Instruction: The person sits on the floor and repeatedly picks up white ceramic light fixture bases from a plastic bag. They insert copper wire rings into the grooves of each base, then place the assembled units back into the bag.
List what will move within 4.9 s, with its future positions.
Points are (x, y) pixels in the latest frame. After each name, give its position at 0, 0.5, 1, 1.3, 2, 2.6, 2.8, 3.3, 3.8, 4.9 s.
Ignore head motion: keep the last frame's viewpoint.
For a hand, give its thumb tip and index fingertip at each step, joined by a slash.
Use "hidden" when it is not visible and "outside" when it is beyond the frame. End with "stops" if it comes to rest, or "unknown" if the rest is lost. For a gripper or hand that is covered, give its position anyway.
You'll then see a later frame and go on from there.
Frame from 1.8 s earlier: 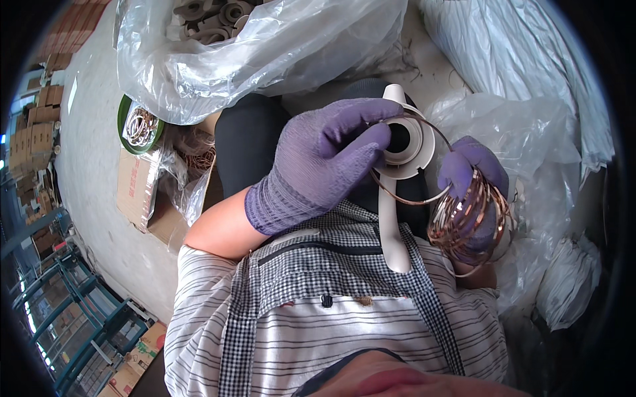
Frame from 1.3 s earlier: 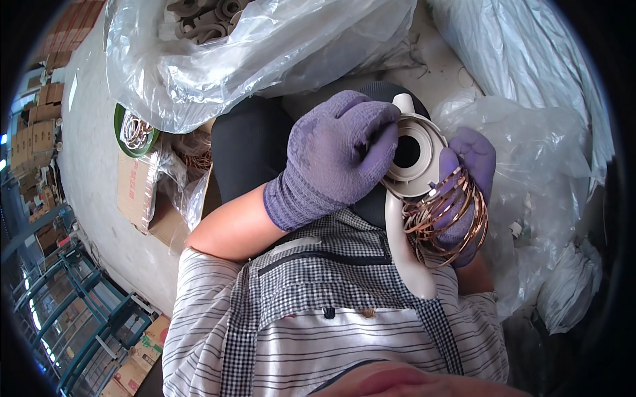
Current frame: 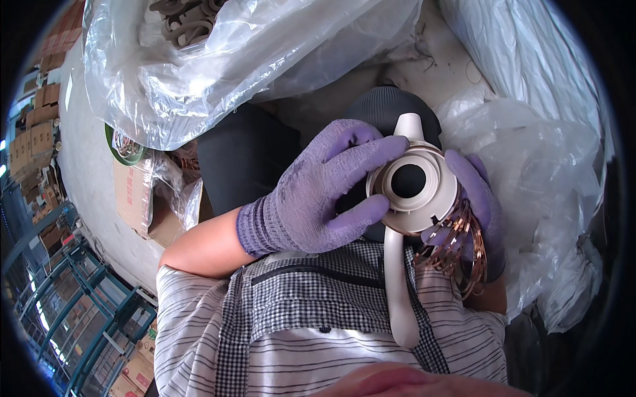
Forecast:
white round base with handle: (412, 189) (411, 188) (414, 184) (414, 183) (418, 180) (414, 174) (414, 157) (398, 218) (345, 273) (423, 289)
single copper ring: (412, 187) (410, 185) (412, 180) (413, 177) (413, 176) (416, 158) (415, 140) (400, 170) (370, 226) (436, 238)
bunch of copper rings: (457, 248) (448, 243) (451, 240) (450, 235) (479, 221) (470, 210) (457, 191) (437, 246) (405, 277) (436, 279)
left hand: (372, 206)/(399, 140) (373, 220)/(400, 142) (386, 228)/(400, 133) (389, 220)/(404, 129) (398, 221)/(413, 127) (404, 197)/(406, 110) (413, 179)/(403, 98) (363, 200)/(409, 186) (327, 259)/(273, 229) (375, 299)/(348, 308)
right hand: (420, 228)/(442, 154) (412, 217)/(436, 150) (412, 214)/(442, 146) (410, 205)/(440, 135) (447, 165)/(433, 133) (433, 167)/(444, 117) (428, 159)/(437, 108) (415, 215)/(446, 158) (417, 230)/(421, 193) (383, 241)/(408, 201)

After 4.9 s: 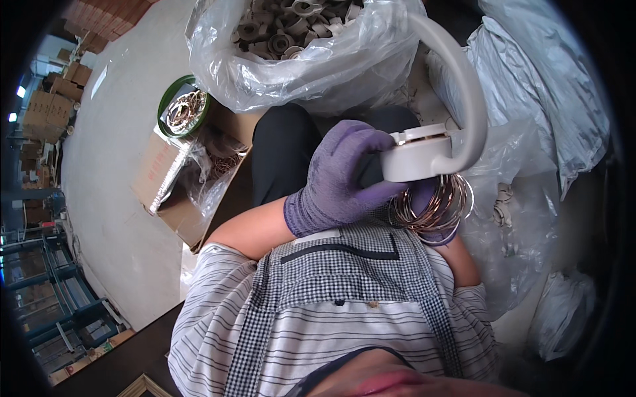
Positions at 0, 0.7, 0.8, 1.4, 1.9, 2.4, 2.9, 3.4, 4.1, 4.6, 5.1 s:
white round base with handle: (422, 156) (530, 198) (541, 211) hidden hidden hidden hidden hidden hidden hidden hidden
single copper ring: (421, 140) (534, 189) (543, 203) hidden hidden hidden hidden hidden hidden hidden hidden
bunch of copper rings: (432, 206) (511, 253) (523, 258) (525, 238) (439, 146) (449, 145) (439, 148) (460, 177) (464, 166) (460, 169) (456, 167)
white round base with handle: hidden hidden hidden hidden hidden hidden (376, 87) (425, 131) (413, 145) (411, 146) (403, 144)
left hand: (395, 184)/(386, 142) (385, 190)/(387, 145) (377, 182)/(379, 143) (312, 80)/(308, 55) (314, 14)/outside (311, 32)/(301, 22) (375, 98)/(381, 75) (379, 121)/(386, 89) (405, 171)/(409, 110) (406, 174)/(410, 112) (402, 171)/(404, 110)
right hand: (390, 178)/(403, 147) (504, 219)/(519, 209) (533, 237)/(540, 230) (542, 206)/(533, 203) (432, 131)/(418, 137) (439, 131)/(428, 140) (430, 109)/(416, 96) (426, 138)/(433, 132) (436, 137)/(438, 124) (435, 142)/(442, 128) (452, 137)/(449, 123)

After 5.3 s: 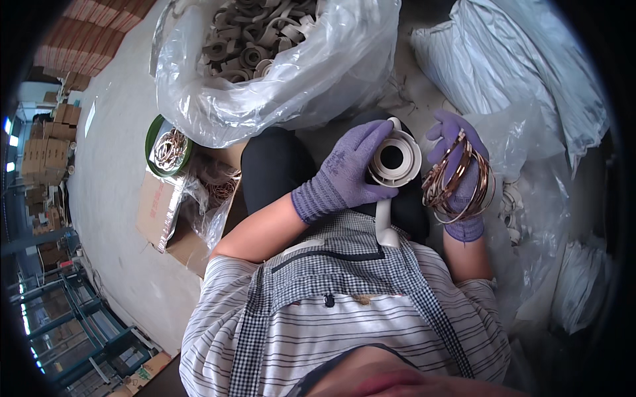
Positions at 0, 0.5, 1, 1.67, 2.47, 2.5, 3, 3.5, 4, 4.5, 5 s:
bunch of copper rings: (457, 181) (448, 182) (435, 180) (436, 183) (509, 215) (510, 211) (478, 205) (457, 208) (476, 231) (485, 218) (491, 216)
single copper ring: hidden hidden (419, 151) (416, 160) (396, 145) (398, 145) (407, 167) (420, 190) (415, 185) (434, 182) (443, 180)
left hand: (390, 191)/(390, 122) (403, 175)/(405, 169) (378, 143)/(388, 151) (396, 165)/(404, 170) (355, 125)/(373, 136) (351, 123)/(369, 135) (354, 134)/(374, 152) (381, 153)/(400, 166) (379, 169)/(393, 151) (402, 163)/(416, 157) (407, 154)/(425, 150)
right hand: (452, 127)/(438, 112) (442, 133)/(435, 110) (441, 145)/(439, 122) (413, 157)/(421, 123) (529, 168)/(520, 136) (538, 177)/(534, 147) (475, 168)/(469, 129) (431, 173)/(427, 148) (438, 183)/(448, 194) (467, 164)/(452, 192) (481, 167)/(466, 191)

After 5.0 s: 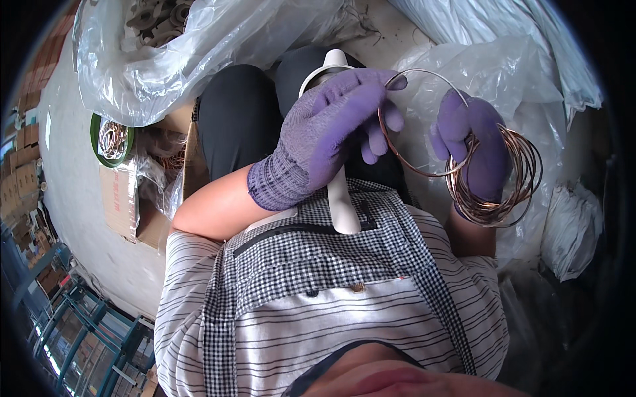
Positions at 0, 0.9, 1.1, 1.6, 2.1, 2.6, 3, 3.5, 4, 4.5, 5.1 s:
bunch of copper rings: (493, 176) (497, 189) (492, 190) (461, 186) (425, 161) (397, 155) (426, 164) (439, 168) (424, 158) (425, 153) (406, 154)
white round base with handle: (332, 84) (354, 108) (348, 109) (337, 101) (351, 108) (352, 107) (357, 109) (363, 114) (352, 108) stops
single copper ring: (425, 123) (441, 113) (436, 113) (389, 103) (363, 105) (352, 109) (349, 106) (362, 115) (350, 110) stops
left hand: (370, 90)/(397, 84) (345, 142)/(332, 65) (348, 143)/(322, 67) (355, 143)/(366, 110) (330, 89)/(339, 54) (330, 89)/(337, 69) (324, 85)/(337, 73) (330, 85)/(341, 74) (322, 84)/(337, 72) (339, 154)/(338, 66) (333, 151)/(333, 68)
right hand: (479, 109)/(457, 138) (497, 113)/(469, 144) (495, 113)/(463, 145) (445, 110)/(418, 141) (391, 101)/(399, 84) (371, 114)/(383, 72) (418, 96)/(406, 99) (381, 130)/(385, 122) (377, 127)/(385, 98) (376, 147)/(381, 84) (375, 132)/(372, 80)

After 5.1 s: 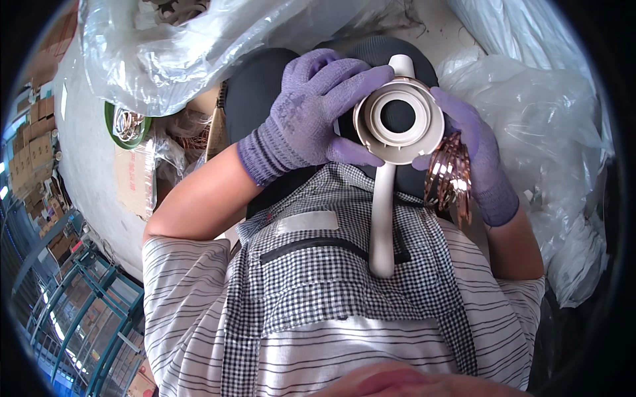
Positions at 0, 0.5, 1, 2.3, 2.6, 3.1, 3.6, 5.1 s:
bunch of copper rings: (448, 179) (438, 182) (445, 229) (424, 200) (421, 197) (442, 206) (445, 235) (534, 223)
white round base with handle: (399, 121) (384, 111) (374, 187) (390, 146) (401, 134) (433, 157) (431, 177) (555, 152)
single copper ring: (399, 120) (383, 110) (382, 177) (400, 152) (385, 120) (441, 145) (436, 162) (555, 133)
left hand: (376, 164)/(388, 75) (384, 147)/(381, 63) (289, 220)/(397, 111) (380, 167)/(393, 121) (396, 139)/(386, 113) (391, 205)/(402, 164) (392, 212)/(385, 160) (405, 207)/(412, 129)
right hand: (421, 150)/(424, 90) (403, 154)/(416, 81) (428, 186)/(438, 128) (420, 149)/(429, 134) (427, 140)/(438, 120) (429, 156)/(478, 113) (421, 177)/(480, 138) (539, 164)/(543, 139)

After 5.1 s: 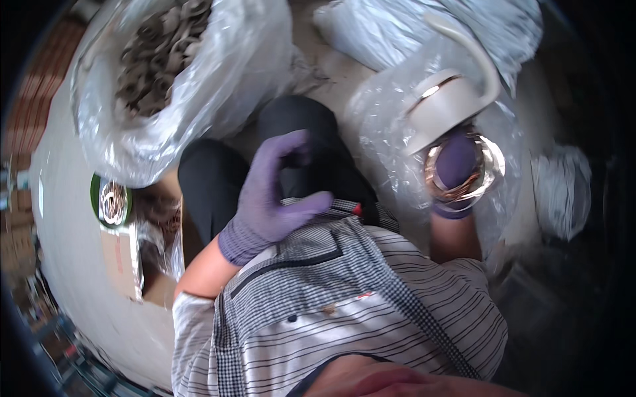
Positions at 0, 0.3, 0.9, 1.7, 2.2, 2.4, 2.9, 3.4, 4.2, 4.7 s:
bunch of copper rings: (463, 168) (498, 173) (390, 132) (362, 132) (382, 153) (394, 140) (359, 134) (347, 145) (440, 142) (410, 147)
white round base with handle: (445, 104) (488, 138) hidden hidden hidden hidden hidden hidden hidden hidden
white round base with handle: hidden hidden hidden (152, 38) (306, 135) (311, 136) (299, 118) stops
single copper ring: hidden hidden hidden hidden hidden hidden (336, 121) (317, 133) (309, 116) (313, 117)
left hand: (327, 194)/(306, 137) (311, 183)/(297, 141) (166, 81)/(159, 77) (140, 51)/(124, 26) (301, 147)/(283, 114) (309, 146)/(280, 112) (317, 137)/(323, 137) (306, 149)/(332, 160) (261, 126)/(297, 132) (262, 126)/(299, 130)
right hand: (435, 122)/(432, 104) (501, 158)/(496, 154) (362, 106)/(355, 118) (344, 102)/(324, 114) (341, 119)/(327, 108) (356, 98)/(338, 93) (345, 100)/(340, 71) (330, 111)/(311, 72) (447, 95)/(428, 96) (378, 107)/(353, 103)

